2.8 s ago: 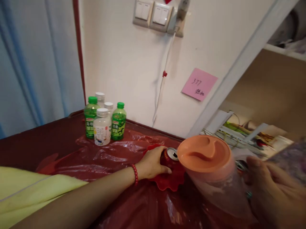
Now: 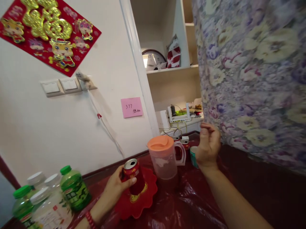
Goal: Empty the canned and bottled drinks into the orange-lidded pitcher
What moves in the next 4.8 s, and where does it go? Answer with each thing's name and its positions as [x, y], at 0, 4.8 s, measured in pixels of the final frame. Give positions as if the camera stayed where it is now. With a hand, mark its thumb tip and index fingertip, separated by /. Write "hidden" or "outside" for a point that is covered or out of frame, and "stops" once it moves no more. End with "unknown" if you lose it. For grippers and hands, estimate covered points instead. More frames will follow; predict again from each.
clear bottle with white illustrated label: [52, 213] [46, 226]
white bottle cap: [41, 195] [35, 207]
left hand: [137, 178]/[133, 165] [57, 213]/[35, 197]

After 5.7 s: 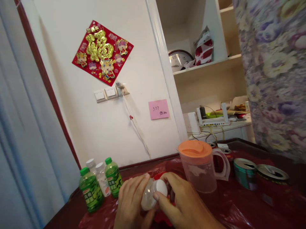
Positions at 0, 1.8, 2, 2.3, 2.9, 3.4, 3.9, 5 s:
clear bottle with white illustrated label: [149, 196] [145, 180] [154, 179] [160, 181] [162, 181] [162, 181] [162, 181] [165, 182]
left hand: [151, 200]/[151, 177] [148, 176]/[141, 163] [158, 175]/[149, 163] [165, 179]/[155, 165] [149, 173]/[148, 169] [149, 187]/[152, 184] [146, 187]/[150, 183] [164, 193]/[160, 172]

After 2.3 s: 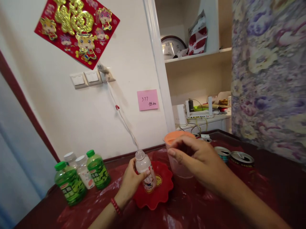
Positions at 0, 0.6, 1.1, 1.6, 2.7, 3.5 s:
left hand: [149, 170]/[140, 157] [133, 165]/[134, 161] [134, 178]/[137, 175] [131, 178]/[135, 174] [148, 183]/[145, 163] [148, 181]/[145, 165]
right hand: [169, 150]/[171, 156] [193, 130]/[192, 134] [192, 135]/[195, 136] unknown

